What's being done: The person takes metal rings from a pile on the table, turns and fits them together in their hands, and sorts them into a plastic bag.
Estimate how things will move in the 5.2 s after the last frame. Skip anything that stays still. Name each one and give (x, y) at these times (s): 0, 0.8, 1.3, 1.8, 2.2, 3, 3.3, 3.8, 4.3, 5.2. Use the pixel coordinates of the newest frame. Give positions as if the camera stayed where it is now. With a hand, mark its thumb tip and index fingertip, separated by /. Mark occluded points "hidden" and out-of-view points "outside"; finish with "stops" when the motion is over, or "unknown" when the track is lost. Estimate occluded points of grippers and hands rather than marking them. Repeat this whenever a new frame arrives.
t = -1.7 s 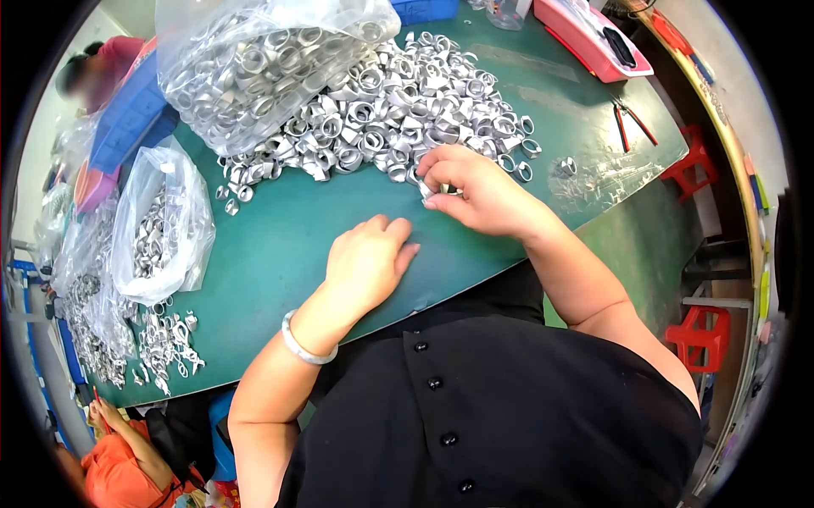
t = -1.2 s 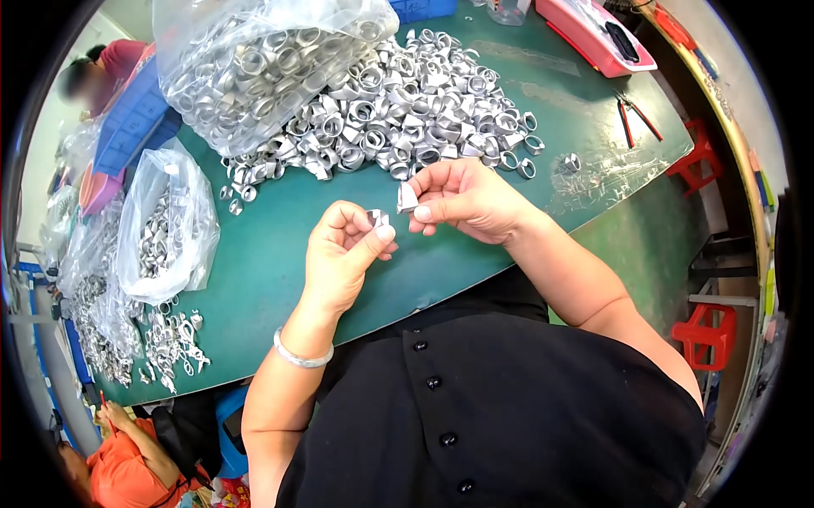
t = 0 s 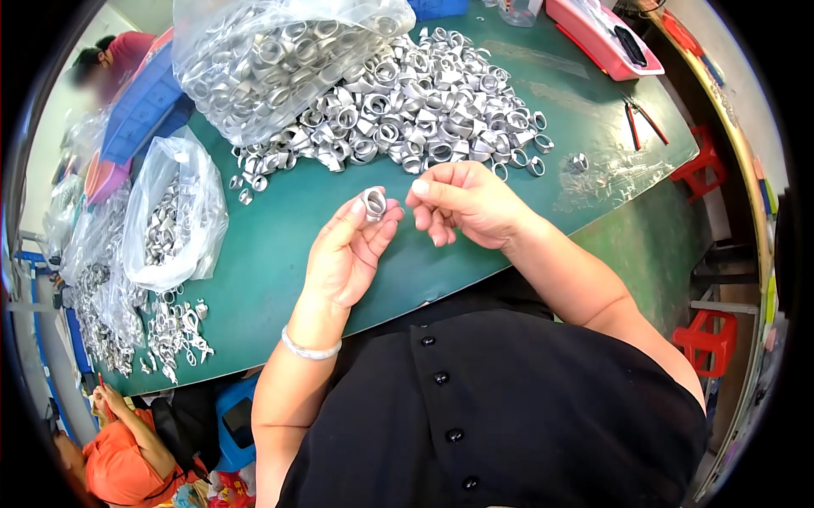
silver metal ring: hidden hidden (410, 170) (400, 195) (404, 228) hidden hidden hidden hidden hidden
silver metal ring: hidden hidden (438, 150) (423, 186) (421, 215) hidden hidden hidden hidden hidden
silver metal ring: hidden hidden (432, 170) (432, 170) (432, 170) (432, 170) (432, 170) (429, 184) (416, 223) (118, 220)
silver metal ring: hidden (453, 179) (453, 179) (453, 179) (453, 179) (453, 179) (453, 179) (457, 178) (432, 206) (126, 234)
left hand: (354, 202)/(377, 193) (333, 182)/(328, 171) (408, 169)/(403, 172) (397, 192)/(409, 191) (398, 223)/(414, 196) (130, 202)/(118, 199) (375, 186)/(370, 178) (416, 183)/(422, 174) (411, 218)/(411, 185) (113, 223)/(108, 211)
right hand: (420, 184)/(415, 203) (448, 152)/(447, 143) (450, 152)/(447, 146) (435, 181)/(429, 173) (436, 208)/(426, 203) (467, 157)/(463, 142) (465, 190)/(456, 166) (470, 194)/(460, 168) (442, 219)/(424, 177) (442, 157)/(439, 139)

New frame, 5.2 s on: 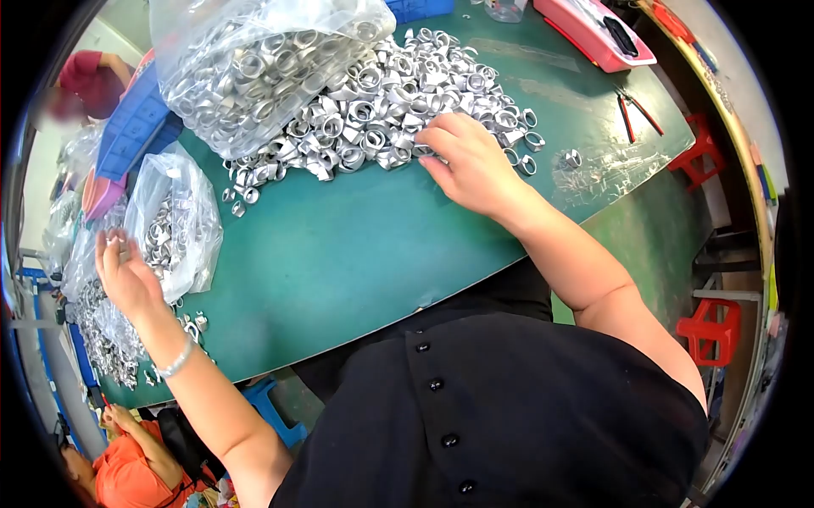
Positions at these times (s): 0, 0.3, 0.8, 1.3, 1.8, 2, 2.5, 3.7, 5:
silver metal ring: hidden hidden hidden (363, 196) (361, 206) (362, 212) (361, 234) hidden hidden
silver metal ring: hidden hidden hidden (398, 179) (403, 185) (387, 193) (377, 216) hidden hidden
silver metal ring: hidden hidden hidden (403, 206) (403, 206) (403, 206) hidden (401, 206) (421, 175)
left hand: (110, 242)/(105, 230) (258, 184)/(253, 159) (367, 162)/(368, 151) (358, 199)/(361, 195) (364, 214)/(359, 190) (375, 222)/(362, 195) (385, 235)/(372, 201) (159, 198)/(133, 191) (390, 189)/(384, 150)
right hand: (429, 162)/(424, 144) (408, 162)/(394, 139) (408, 164)/(393, 147) (403, 182)/(396, 172) (418, 188)/(411, 183) (409, 199)/(405, 195) (398, 226)/(396, 217) (409, 213)/(402, 197) (427, 190)/(417, 161)

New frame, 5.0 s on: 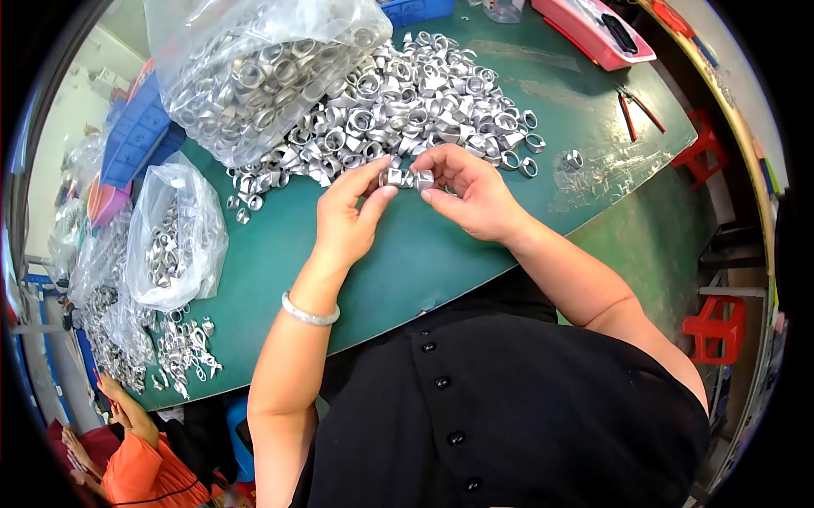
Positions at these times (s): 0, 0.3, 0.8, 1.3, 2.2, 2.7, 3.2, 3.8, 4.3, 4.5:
silver metal ring: (421, 180) (413, 191) (404, 204) (384, 216) hidden hidden hidden hidden hidden hidden
silver metal ring: (393, 179) (389, 195) (379, 201) (364, 213) hidden hidden hidden hidden hidden hidden
silver metal ring: hidden hidden hidden hidden hidden (360, 190) (365, 224) (339, 222) (231, 225) (123, 238)
silver metal ring: hidden hidden hidden hidden (405, 178) (389, 185) (381, 215) (340, 209) (228, 212) (124, 228)
left hand: (391, 195)/(384, 156) (391, 211)/(389, 177) (376, 211)/(387, 183) (343, 219)/(372, 200) (344, 152)/(324, 131) (362, 203)/(353, 172) (381, 232)/(371, 196) (317, 211)/(351, 207) (210, 221)/(234, 212) (125, 227)/(121, 225)
right hand: (427, 195)/(416, 167) (420, 208)/(410, 172) (419, 216)/(402, 183) (422, 207)/(402, 176) (418, 189)/(410, 177) (398, 186)/(388, 196) (392, 223)/(377, 220) (408, 205)/(397, 202) (417, 179)/(412, 176) (427, 141)/(422, 127)

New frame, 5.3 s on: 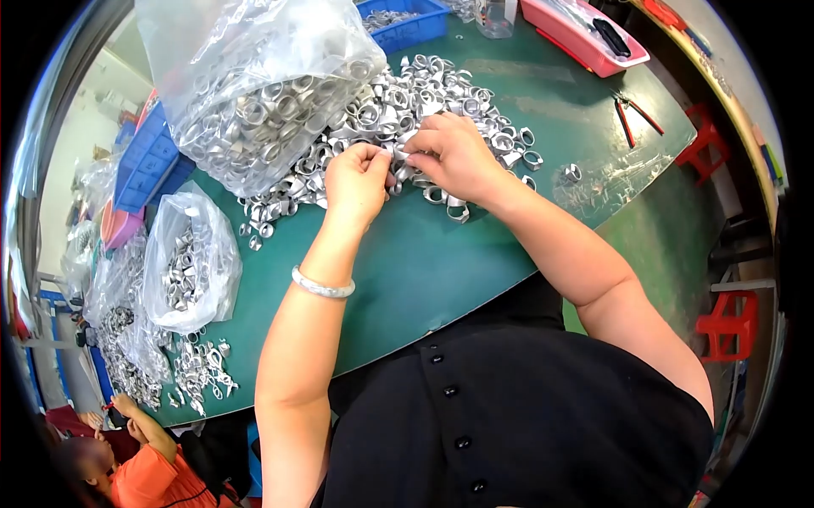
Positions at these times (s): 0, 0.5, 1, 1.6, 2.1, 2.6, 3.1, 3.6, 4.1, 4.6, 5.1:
silver metal ring: (385, 151) (371, 168) (360, 248) (357, 262) (362, 258) hidden hidden hidden hidden hidden hidden
silver metal ring: (402, 152) (406, 162) (379, 236) (368, 253) (370, 251) hidden hidden hidden hidden hidden hidden
silver metal ring: hidden hidden (379, 216) (379, 216) (379, 216) (379, 216) (379, 216) (363, 226) (359, 247) (303, 265) hidden
silver metal ring: hidden hidden hidden hidden hidden hidden hidden (380, 219) (376, 244) (307, 254) hidden
left hand: (390, 151)/(393, 159) (378, 174)/(387, 177) (383, 258)/(380, 244) (381, 273)/(382, 255) (333, 259)/(375, 244) (159, 255)/(165, 251) (381, 232)/(362, 215) (346, 225)/(365, 228) (347, 241)/(369, 243) (284, 241)/(310, 234) (280, 213)/(273, 202)
right hand: (414, 159)/(412, 151) (418, 171)/(420, 166) (400, 251)/(394, 242) (390, 267)/(386, 261) (386, 250)/(380, 250) (411, 193)/(404, 186) (385, 162)/(379, 151) (392, 227)/(385, 211) (391, 242)/(360, 215) (380, 227)/(359, 213) (367, 175)/(364, 163)

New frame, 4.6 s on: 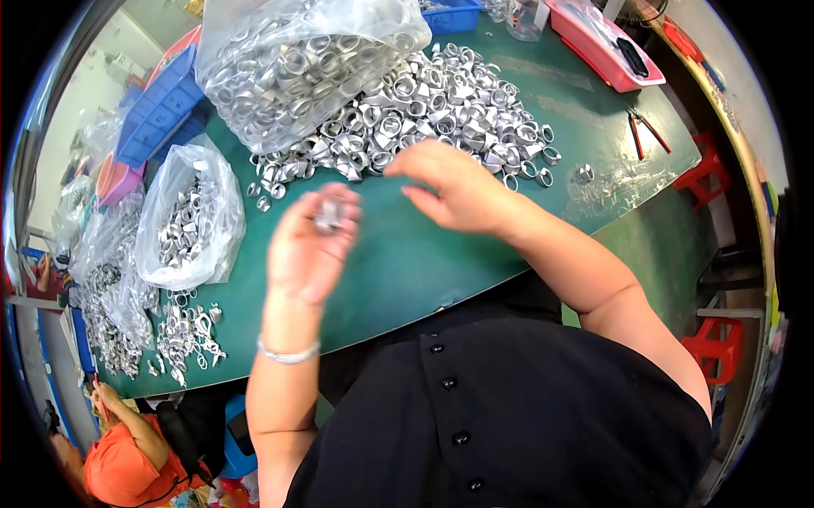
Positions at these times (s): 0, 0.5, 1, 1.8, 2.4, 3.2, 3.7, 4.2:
silver metal ring: hidden hidden (366, 155) (360, 161) (357, 174) hidden hidden hidden
silver metal ring: hidden hidden (375, 141) (371, 150) (367, 156) hidden hidden hidden
left hand: (310, 193)/(338, 190) (304, 168)/(299, 156) (373, 174)/(361, 143) (344, 159)/(354, 144) (333, 157)/(365, 156) (169, 179)/(161, 172) (348, 157)/(375, 167) (345, 175)/(347, 153)
right hand: (410, 192)/(394, 174) (396, 144)/(395, 131) (381, 158)/(384, 144) (378, 158)/(369, 135) (377, 169)/(363, 139) (404, 109)/(407, 96) (379, 173)/(374, 163) (378, 179)/(369, 167)

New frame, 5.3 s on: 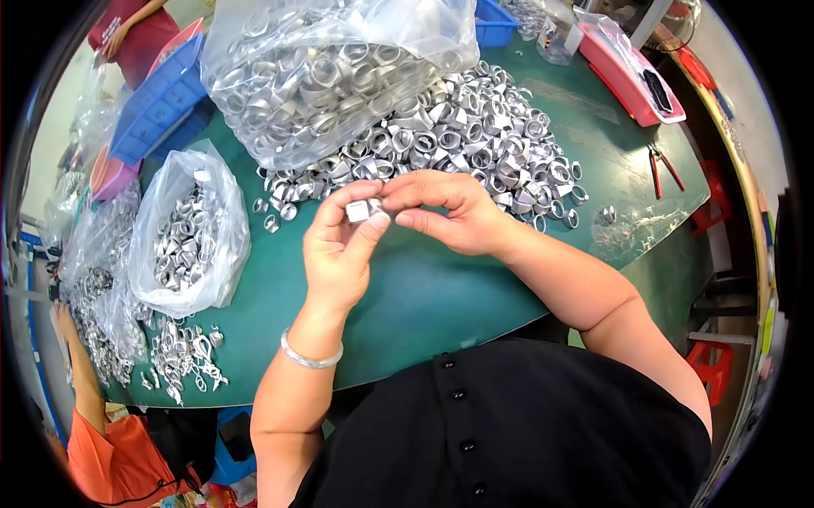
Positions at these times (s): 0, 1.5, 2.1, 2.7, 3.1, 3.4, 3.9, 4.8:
silver metal ring: (357, 211) (375, 192) (375, 200) (371, 192) (375, 202) (375, 202) (380, 206) hidden
silver metal ring: hidden (433, 137) (402, 190) (382, 191) (386, 194) (388, 196) (387, 200) hidden
left hand: (384, 216)/(373, 187) (386, 203)/(378, 194) (389, 214)/(376, 177) (361, 196)/(373, 184) (377, 206)/(379, 178) (383, 207)/(382, 174) (370, 200)/(396, 189) (210, 185)/(185, 171)
right hand: (405, 219)/(393, 210) (442, 142)/(439, 132) (411, 186)/(396, 189) (402, 198)/(385, 188) (405, 203)/(394, 193) (408, 207)/(404, 201) (405, 212)/(400, 203) (418, 154)/(420, 139)

